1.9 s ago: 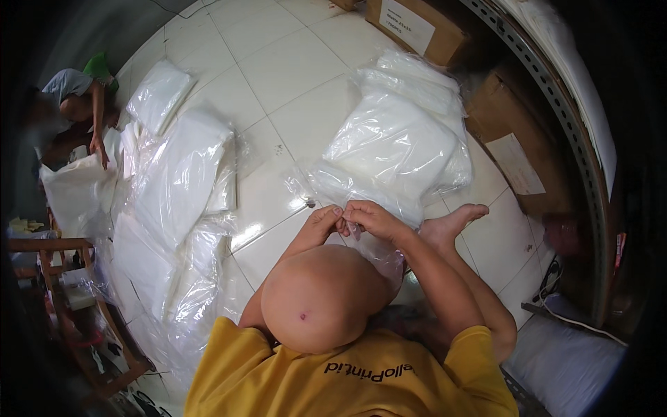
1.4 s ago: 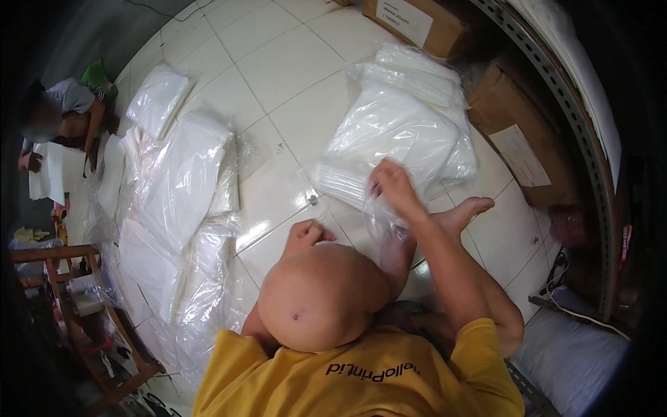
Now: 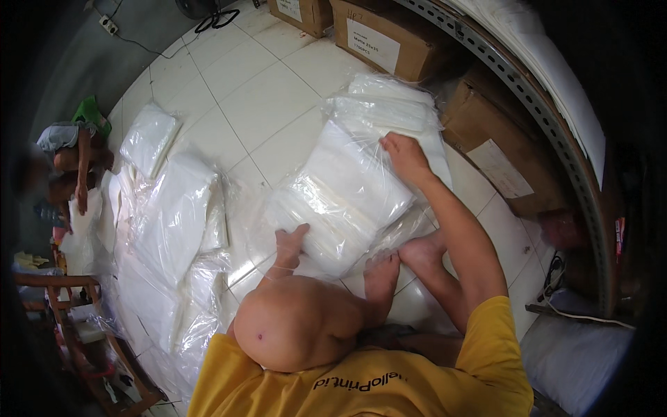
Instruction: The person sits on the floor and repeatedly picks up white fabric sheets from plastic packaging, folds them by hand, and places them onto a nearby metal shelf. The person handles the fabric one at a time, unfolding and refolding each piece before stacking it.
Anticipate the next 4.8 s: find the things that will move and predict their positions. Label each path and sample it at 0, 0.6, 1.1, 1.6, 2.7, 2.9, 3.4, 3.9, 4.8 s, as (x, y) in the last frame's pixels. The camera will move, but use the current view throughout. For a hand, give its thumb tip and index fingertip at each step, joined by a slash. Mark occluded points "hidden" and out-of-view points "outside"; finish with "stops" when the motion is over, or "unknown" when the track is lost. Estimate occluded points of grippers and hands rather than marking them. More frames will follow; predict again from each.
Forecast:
clear plastic wrapper: (339, 193) (494, 96) (180, 264) (243, 396) (192, 364) stops
stack of white fabric sheets: (344, 193) (344, 193) (344, 193) (344, 193) (329, 202) (324, 208) (328, 206) (327, 203) (336, 197)
left hand: (307, 225)/(293, 225) (285, 215)/(244, 206) (133, 274)/(123, 256) (226, 365)/(209, 354) (285, 258)/(277, 243) (269, 254)/(248, 239) (270, 254)/(252, 238) (286, 248)/(278, 241) (319, 212)/(324, 216)
right hand: (383, 141)/(386, 146) outside/(535, 2) (364, 108)/(368, 91) (371, 185)/(378, 154) (307, 242)/(320, 217) (298, 250)/(307, 226) (297, 264)/(295, 233) (297, 258)/(294, 234) (337, 230)/(331, 216)

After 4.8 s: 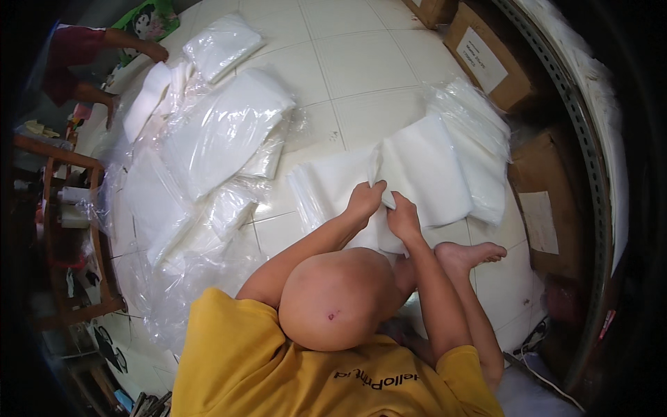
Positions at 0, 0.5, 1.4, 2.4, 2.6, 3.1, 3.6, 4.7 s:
stack of white fabric sheets: (401, 177) (413, 184) (470, 229) (555, 294) (551, 276) (587, 236) (573, 258) (519, 358)
left hand: (384, 184)/(384, 189) (344, 201)/(332, 189) (262, 221)/(302, 173) unknown
right hand: (391, 208)/(390, 193) (401, 191)/(412, 192) (490, 234)/(483, 221) (613, 335)/(627, 317) unknown

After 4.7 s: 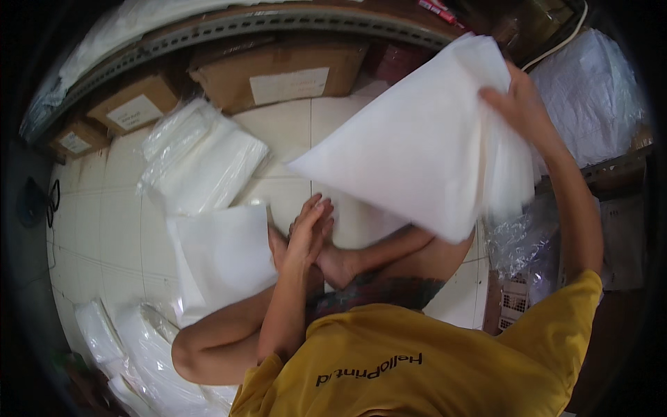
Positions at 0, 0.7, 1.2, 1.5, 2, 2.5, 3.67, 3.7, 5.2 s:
stack of white fabric sheets: (427, 151) (378, 212) (447, 143) (401, 175) (361, 181) (358, 181) (359, 177) (356, 177) (360, 165)
left hand: (316, 205)/(321, 196) (252, 222)/(280, 204) (321, 186)/(348, 165) (328, 195)/(335, 189) (311, 181)/(304, 180) (305, 186)/(299, 189) (287, 168)/(303, 175) (285, 169)/(303, 176) (311, 174)/(309, 177)
right hand: (475, 107)/(472, 91) (445, 158)/(435, 123) (541, 93)/(533, 37) (467, 125)/(463, 107) (404, 160)/(407, 156) (422, 166)/(426, 168) (419, 146)/(417, 137) (415, 154)/(413, 145) (407, 152)/(418, 142)

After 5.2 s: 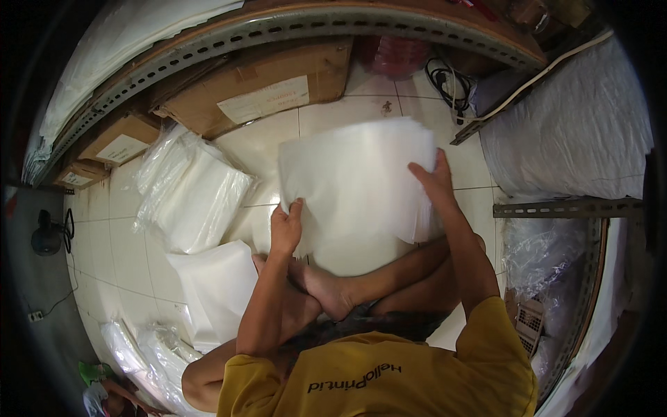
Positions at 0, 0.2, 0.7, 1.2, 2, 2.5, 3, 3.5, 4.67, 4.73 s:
stack of white fabric sheets: (356, 182) (358, 166) (359, 155) (360, 181) (353, 200) (360, 200) (354, 198) (322, 203) (354, 203) (356, 201)
single white fabric sheet: hidden hidden hidden hidden hidden hidden (496, 159) (403, 171) hidden hidden
left hand: (299, 203)/(300, 202) (293, 215)/(282, 199) (289, 195)/(286, 191) (293, 212)/(289, 207) (295, 193)/(289, 193) (298, 201)/(294, 203) (297, 196)/(298, 201) (273, 188)/(295, 195) (301, 205)/(299, 204) (302, 205)/(300, 204)
right hand: (411, 165)/(425, 149) (432, 183)/(463, 152) (413, 169)/(439, 161) (408, 184)/(442, 168) (401, 156)/(419, 150) (435, 176)/(435, 177) (524, 150)/(515, 133) (464, 114)/(461, 80) (401, 175)/(425, 163) (401, 175)/(422, 164)

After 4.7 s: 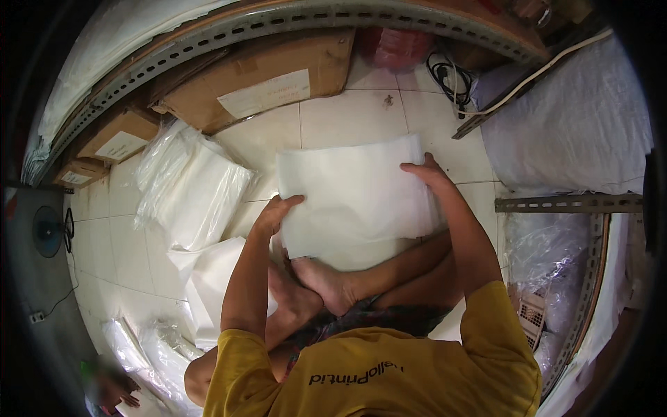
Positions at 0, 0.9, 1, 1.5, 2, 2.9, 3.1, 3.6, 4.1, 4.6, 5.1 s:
stack of white fabric sheets: (356, 193) (359, 152) (358, 145) (352, 168) (272, 72) outside outside outside outside outside outside
left hand: (302, 197)/(301, 196) (315, 206)/(292, 180) (312, 200)/(298, 178) (303, 205)/(302, 204) (123, 100)/(128, 107) outside outside outside outside (216, 26)/outside (238, 9)/outside
right hand: (401, 167)/(421, 155) (404, 189)/(445, 161) (401, 178)/(430, 158) (408, 181)/(422, 166) outside outside outside outside outside outside outside

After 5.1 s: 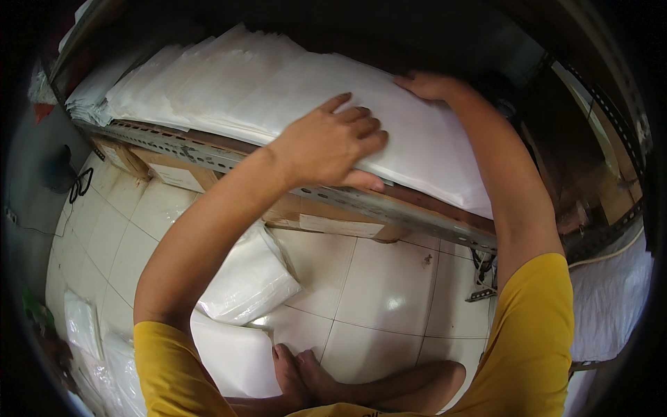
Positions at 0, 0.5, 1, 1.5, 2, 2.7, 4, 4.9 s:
stack of white fabric sheets: (391, 120) (400, 128) (408, 108) stops
stack of white fabric sheets: (235, 357) (235, 357) (235, 357) (235, 357) (210, 370) (221, 364) (215, 362) (165, 390)
left hand: (380, 187)/(377, 134) (382, 171)/(372, 119) (368, 193)/(370, 142) (198, 354)/(176, 338) (182, 365)/(168, 347) (210, 332)/(202, 328) (204, 334)/(202, 323) (111, 408)/(99, 388)
right hand: (393, 80)/(411, 72) (394, 86)/(411, 70) (476, 141)/(477, 123) (292, 314)/(287, 296) (238, 348)/(225, 335) (248, 317)/(254, 315) (236, 342)/(239, 330) (179, 346)/(178, 334)

